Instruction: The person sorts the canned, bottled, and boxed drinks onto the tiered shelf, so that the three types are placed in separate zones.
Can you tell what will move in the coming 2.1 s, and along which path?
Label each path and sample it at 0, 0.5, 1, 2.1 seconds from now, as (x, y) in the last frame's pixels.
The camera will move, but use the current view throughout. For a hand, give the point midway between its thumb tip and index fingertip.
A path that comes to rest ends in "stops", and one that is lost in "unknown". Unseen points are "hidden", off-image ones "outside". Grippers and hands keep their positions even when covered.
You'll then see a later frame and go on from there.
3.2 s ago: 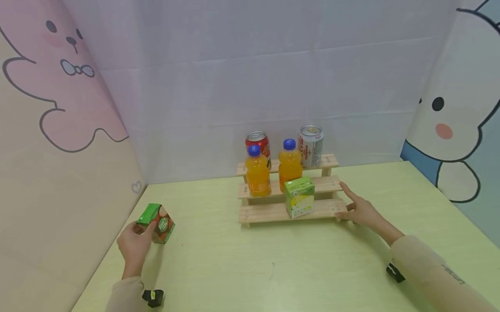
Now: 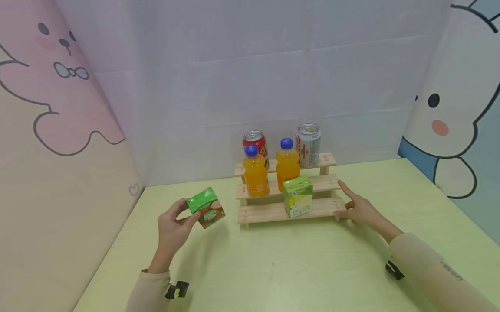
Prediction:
green and orange drink carton: (206, 207) (219, 206) (234, 205) (259, 203)
left hand: (196, 207) (209, 207) (225, 205) (250, 198)

